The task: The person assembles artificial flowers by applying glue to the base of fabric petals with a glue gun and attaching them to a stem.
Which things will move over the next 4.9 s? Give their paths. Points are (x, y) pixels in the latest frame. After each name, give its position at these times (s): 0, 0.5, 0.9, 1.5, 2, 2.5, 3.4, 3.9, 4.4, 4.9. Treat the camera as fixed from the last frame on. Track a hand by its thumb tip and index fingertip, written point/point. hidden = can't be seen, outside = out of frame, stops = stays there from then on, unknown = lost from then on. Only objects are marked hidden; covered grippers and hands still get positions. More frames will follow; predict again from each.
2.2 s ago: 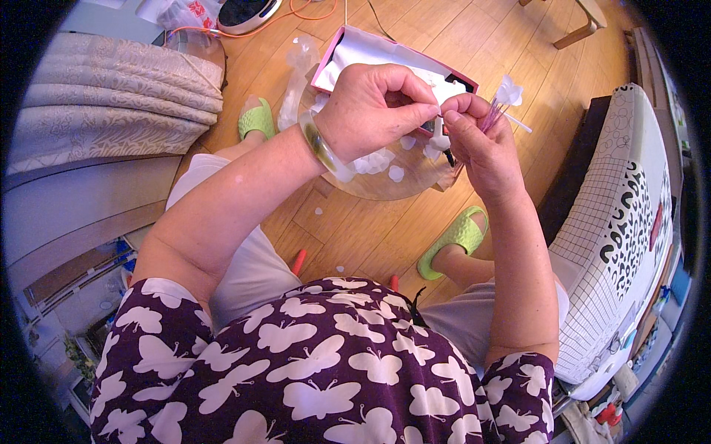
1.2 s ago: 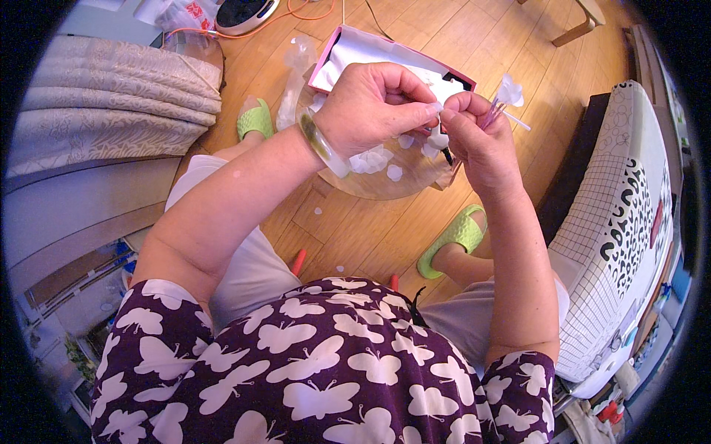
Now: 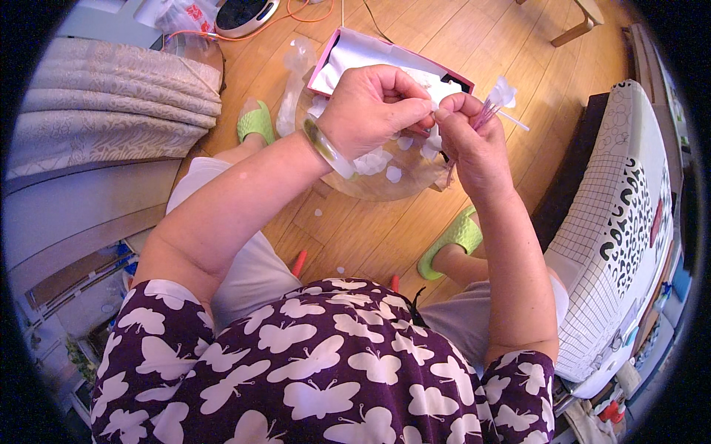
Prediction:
bunch of purple wire stems with white petal tips: (482, 120) (481, 120) (480, 119) (477, 120) (484, 117) (483, 116) (466, 113) (462, 113) (484, 115) (495, 120)
left hand: (430, 105)/(428, 105) (430, 107)/(430, 105) (432, 111)/(432, 110) (432, 113)/(429, 112) (427, 105)/(425, 102) (423, 103)/(423, 98) (445, 109)/(446, 88) (450, 94)/(446, 89) (424, 89)/(424, 94) (350, 129)/(350, 122)
right hand: (442, 110)/(440, 116) (441, 110)/(440, 113) (442, 108)/(441, 118) (440, 110)/(437, 117) (447, 108)/(447, 107) (454, 114)/(451, 108) (433, 111)/(424, 107) (430, 108)/(426, 106) (440, 100)/(437, 105) (456, 101)/(453, 103)

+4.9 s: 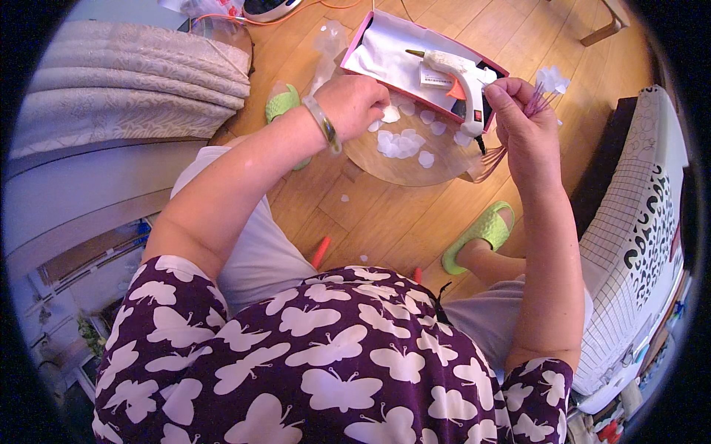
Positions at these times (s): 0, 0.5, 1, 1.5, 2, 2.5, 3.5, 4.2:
bunch of purple wire stems with white petal tips: (530, 109) (534, 109) (531, 108) (521, 105) (504, 98) stops
white fabric petal: hidden hidden hidden (406, 88) (457, 106) (469, 122) (469, 123) (399, 54)
left hand: (382, 112)/(382, 106) (404, 123)/(403, 118) (405, 121)/(400, 118) (414, 81)/(406, 81) (449, 103)/(448, 103) (462, 119)/(461, 122) (463, 121)/(461, 123) (395, 43)/(394, 47)
right hand: (492, 86)/(488, 89) (494, 85)/(489, 89) (493, 88)/(489, 93) (485, 88)/(484, 95) (472, 91)/(475, 100) stops

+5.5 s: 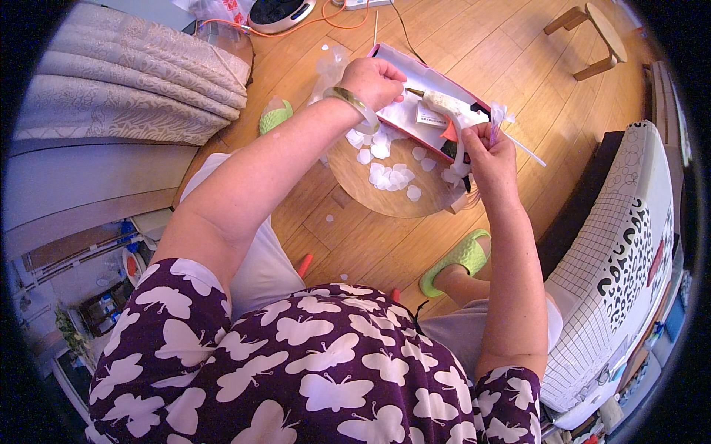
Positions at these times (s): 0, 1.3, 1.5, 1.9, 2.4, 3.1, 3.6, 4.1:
white fabric petal: (405, 88) (405, 88) (405, 89) (404, 88) (402, 82) (401, 84) (405, 85) (430, 91)
left hand: (399, 87)/(400, 82) (401, 83)/(400, 81) (402, 84)/(402, 81) (401, 85)/(399, 82) (398, 80)/(396, 74) (395, 82)/(394, 77) (400, 85)/(400, 80) (425, 93)/(421, 84)

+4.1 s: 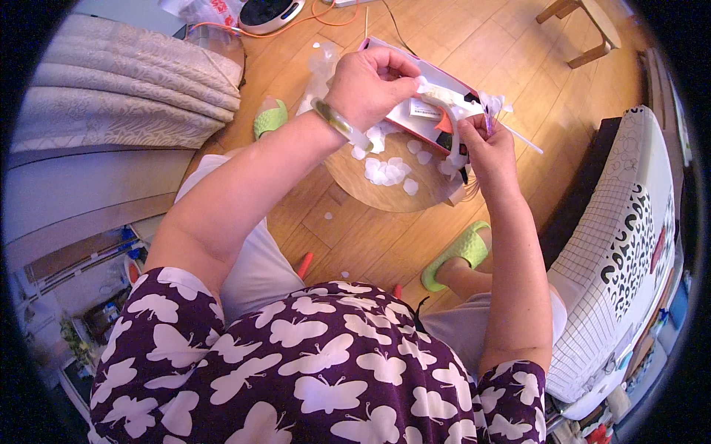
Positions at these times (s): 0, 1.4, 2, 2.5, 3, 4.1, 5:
bunch of purple wire stems with white petal tips: (489, 128) (511, 142) stops
white fabric petal: (422, 83) (461, 122) (460, 125) (462, 128) (467, 126) stops
left hand: (417, 85)/(413, 76) (456, 121)/(455, 115) (453, 125)/(459, 116) (456, 135)/(463, 125) (459, 131)/(460, 126) (461, 122)/(459, 118) (460, 119)/(462, 117)
right hand: (461, 120)/(463, 130) (475, 128)/(473, 136) (480, 126)/(476, 136) (481, 126)/(478, 134) (479, 126)/(475, 134) (475, 126)/(472, 127) (475, 125)/(476, 128)

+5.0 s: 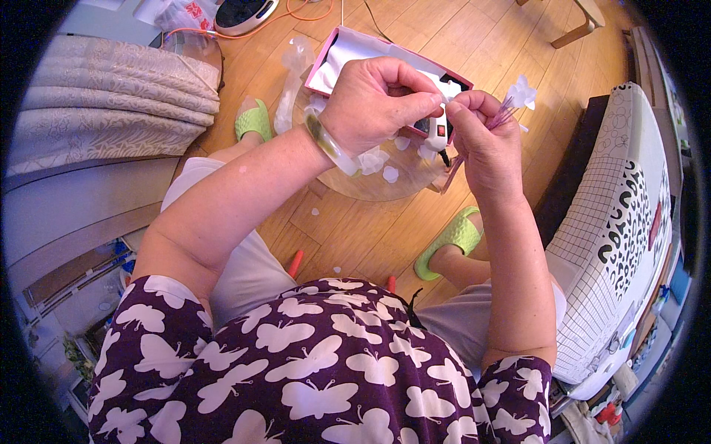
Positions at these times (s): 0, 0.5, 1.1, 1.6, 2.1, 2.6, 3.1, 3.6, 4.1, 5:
bunch of purple wire stems with white petal tips: (493, 121) (489, 120) (486, 120) (480, 116) (477, 116) (467, 118) (460, 120) (461, 116) (473, 115) (486, 123)
left hand: (435, 101)/(437, 98) (435, 97)/(434, 94) (437, 100)/(438, 104) (433, 97)/(433, 102) (432, 94)/(431, 98) (453, 107)/(462, 87) (453, 110)/(455, 95) (438, 100)/(438, 95) (428, 97)/(424, 92) (377, 145)/(378, 141)
right hand: (452, 106)/(453, 109) (450, 104)/(449, 109) (448, 105)/(447, 108) (448, 106)/(443, 109) (448, 107)/(441, 108) (440, 107)/(430, 115) (429, 113)/(415, 119) (432, 104)/(427, 111) (443, 105)/(442, 99) (452, 102)/(450, 108)

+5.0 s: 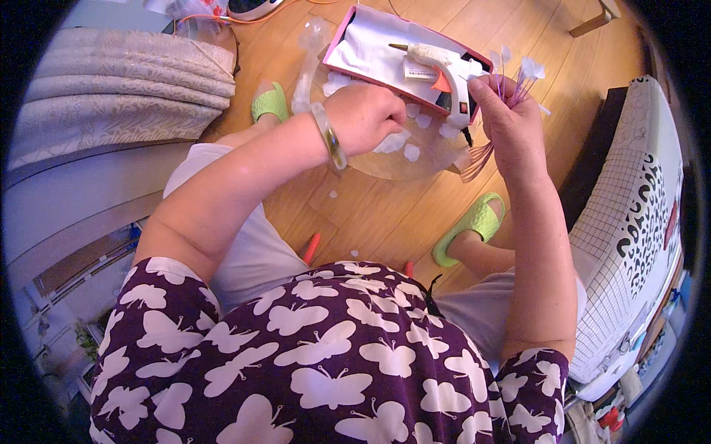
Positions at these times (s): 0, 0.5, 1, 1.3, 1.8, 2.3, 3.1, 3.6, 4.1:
bunch of purple wire stems with white petal tips: (509, 102) (513, 104) (509, 102) (497, 95) (488, 93) stops
white fabric petal: hidden hidden (418, 101) (418, 87) (446, 110) (457, 119) (460, 119) (406, 53) (381, 44)
left hand: (398, 123)/(398, 119) (400, 119)/(401, 115) (412, 102)/(410, 100) (416, 85)/(413, 89) (442, 111)/(438, 116) (450, 117)/(446, 123) (452, 119)/(448, 124) (398, 56)/(393, 56) (377, 39)/(375, 39)
right hand: (474, 80)/(473, 86) (475, 84)/(474, 89) (473, 84)/(471, 90) (460, 84)/(461, 93) stops

